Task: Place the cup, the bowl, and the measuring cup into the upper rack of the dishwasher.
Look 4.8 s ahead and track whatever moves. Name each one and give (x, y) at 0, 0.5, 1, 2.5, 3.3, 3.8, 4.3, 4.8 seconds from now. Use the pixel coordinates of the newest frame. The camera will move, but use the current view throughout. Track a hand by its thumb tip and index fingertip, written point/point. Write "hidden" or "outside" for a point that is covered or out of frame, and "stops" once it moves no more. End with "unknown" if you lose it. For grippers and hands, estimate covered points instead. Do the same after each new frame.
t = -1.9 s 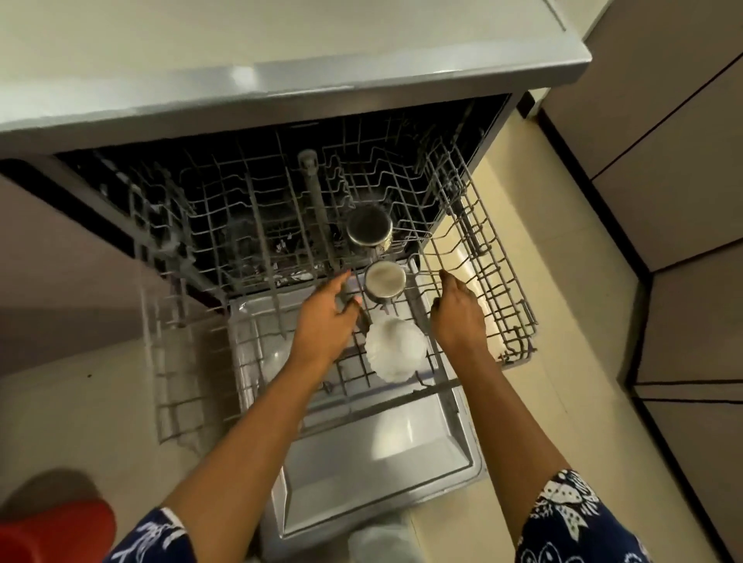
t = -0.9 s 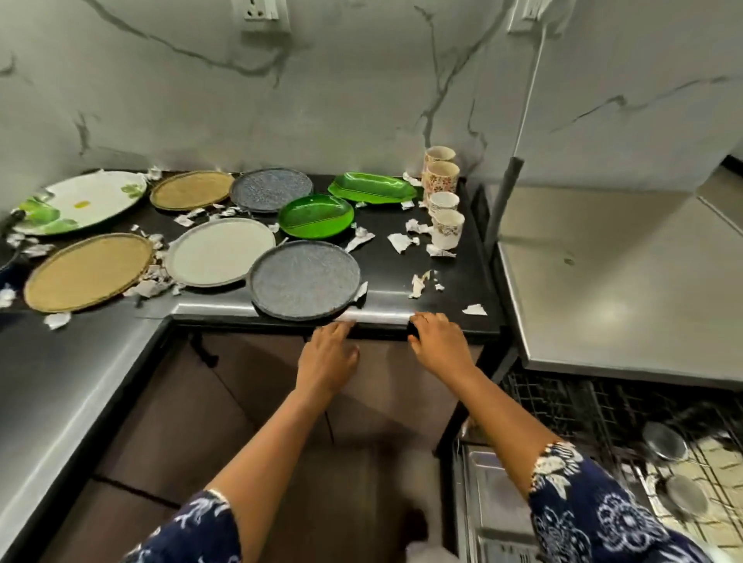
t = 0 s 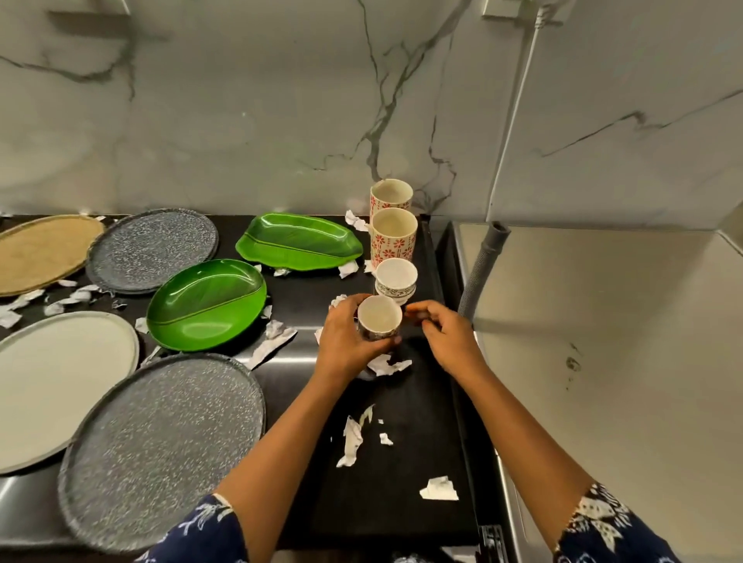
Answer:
small white floral teacup: (378, 318) (327, 311) (309, 462) outside outside outside outside outside
small white teacup with dark patterned rim: (396, 280) (395, 280) (429, 402) outside outside outside outside outside
left hand: (400, 338)/(373, 299) (355, 329)/(319, 294) (356, 468)/(311, 398) outside outside outside outside outside
right hand: (423, 321)/(406, 306) (375, 297)/(405, 271) (387, 419)/(443, 362) outside outside outside outside outside

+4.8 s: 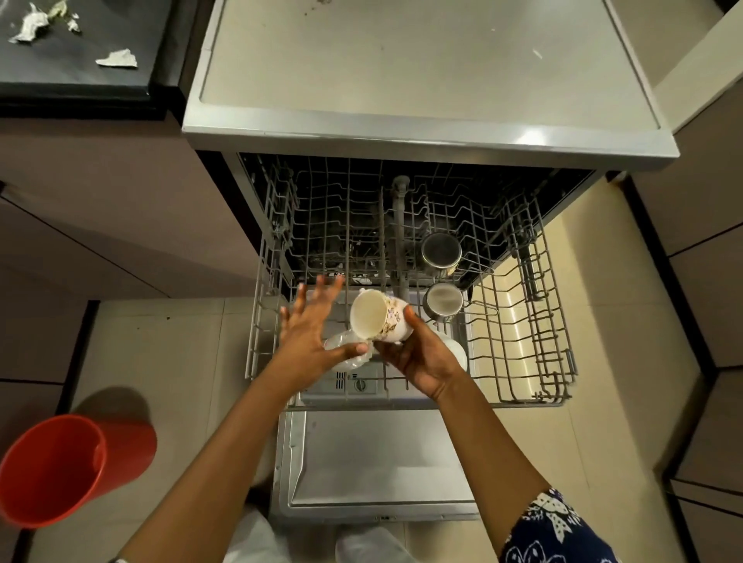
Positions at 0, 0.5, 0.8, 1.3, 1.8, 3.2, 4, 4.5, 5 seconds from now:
small white floral teacup: (381, 317) (388, 271) (381, 274) (378, 276) (383, 278) stops
left hand: (372, 345)/(339, 274) (298, 301)/(265, 260) (299, 305)/(267, 260) (301, 307)/(266, 260) (300, 308)/(266, 262) (11, 116)/outside outside outside outside
right hand: (403, 310)/(384, 312) (380, 276)/(404, 244) (376, 286)/(393, 249) (379, 292)/(382, 251) (373, 275)/(411, 257) (51, 67)/(75, 51) outside outside outside

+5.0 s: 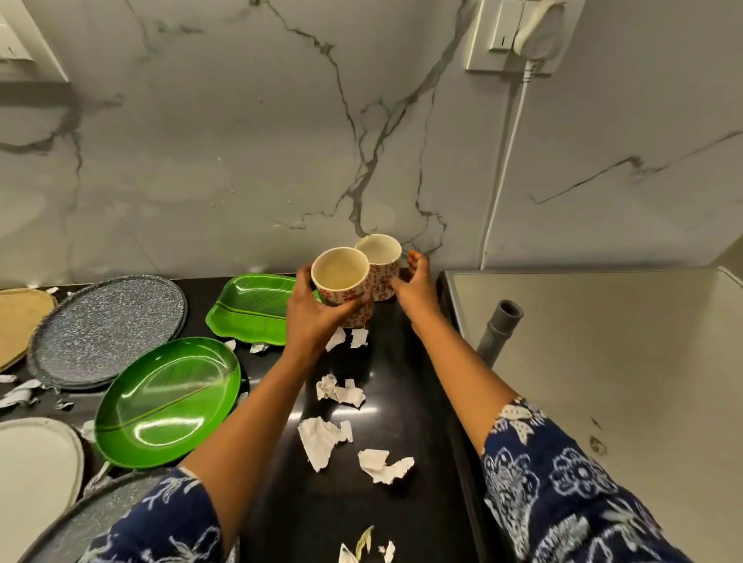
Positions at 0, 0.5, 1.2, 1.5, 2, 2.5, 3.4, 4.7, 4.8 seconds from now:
cream mug with red flowers: (344, 284) (301, 294) outside outside outside outside outside outside outside
cream mug with red flowers: (380, 262) (381, 268) outside outside outside outside outside outside outside
left hand: (369, 297)/(330, 270) (334, 308)/(280, 274) outside outside unknown
right hand: (388, 277)/(406, 254) (362, 277)/(395, 244) outside outside outside outside outside outside outside

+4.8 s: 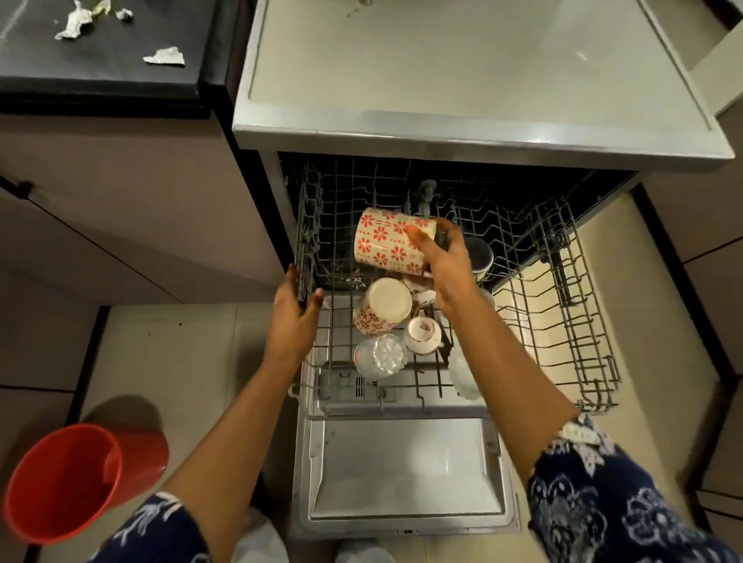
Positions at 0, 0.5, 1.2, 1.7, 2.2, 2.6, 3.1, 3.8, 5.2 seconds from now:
cream mug with red flowers: (394, 241) (371, 247) (367, 261) (382, 257) stops
upper dishwasher wire rack: (447, 304) (447, 304) (447, 304) (447, 304) (447, 304) (447, 304) (435, 268) (422, 208) (408, 153)
left hand: (324, 286)/(295, 263) (324, 285)/(302, 273) (322, 293)/(288, 256) (333, 307)/(298, 268) (401, 428)/(373, 390) (400, 407)/(367, 372) (408, 381)/(410, 347) (400, 309)/(404, 273) (390, 256)/(375, 219)
right hand: (409, 234)/(427, 227) (360, 249)/(373, 209) (355, 268)/(378, 225) (429, 317)/(443, 292) (505, 422)/(517, 386) (502, 402)/(519, 384) (489, 361)/(502, 339) (493, 297)/(488, 273) (509, 251)/(519, 214)

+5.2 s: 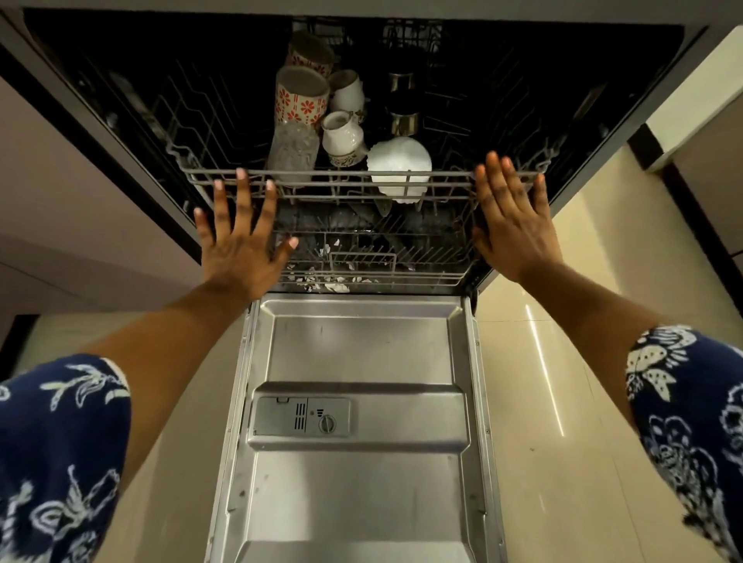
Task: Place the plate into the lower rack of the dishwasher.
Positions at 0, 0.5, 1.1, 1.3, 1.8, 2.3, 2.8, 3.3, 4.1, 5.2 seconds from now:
upper dishwasher wire rack: (360, 116) (356, 177) stops
lower dishwasher wire rack: (371, 247) (371, 247) (362, 257) (361, 272) (360, 342) (358, 381) (363, 371) stops
left hand: (296, 236)/(268, 181) (318, 299)/(304, 262) (321, 317)/(307, 277) (317, 362)/(305, 313) (318, 516)/(288, 453) outside/(279, 535) outside/(243, 538) unknown
right hand: (475, 227)/(483, 167) (415, 312)/(420, 268) (395, 316)/(404, 277) (398, 355)/(405, 312) (399, 509)/(409, 448) outside/(415, 534) outside/(370, 534) unknown

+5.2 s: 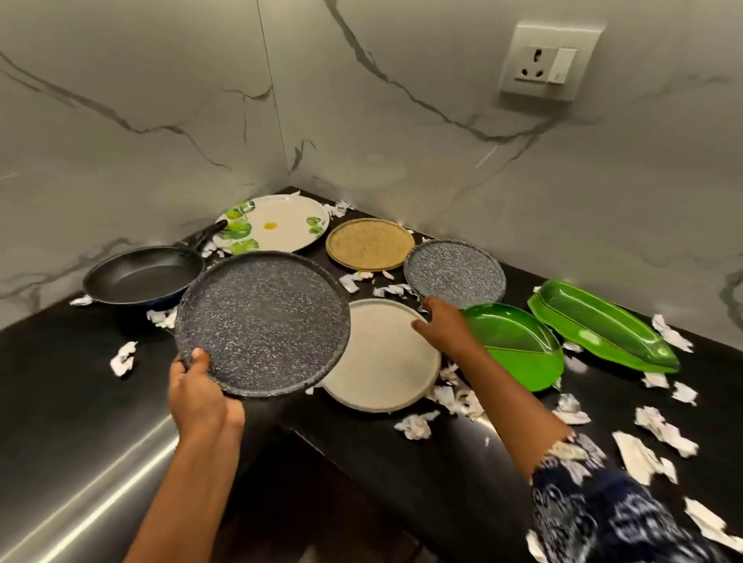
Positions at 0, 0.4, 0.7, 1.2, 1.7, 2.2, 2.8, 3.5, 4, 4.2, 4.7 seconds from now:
gray speckled plate: (264, 324) (237, 304) (228, 295) (161, 425) hidden hidden hidden outside outside outside outside
off-white round plate: (381, 355) (377, 355) (375, 350) (407, 356) outside hidden outside outside outside outside outside
left hand: (204, 349)/(205, 337) (196, 325)/(195, 314) (188, 318)/(189, 307) (106, 418)/(86, 412) outside outside outside outside outside outside outside
right hand: (410, 322)/(423, 306) (382, 336)/(411, 307) (382, 323)/(411, 297) (454, 292)/(460, 293) outside unknown

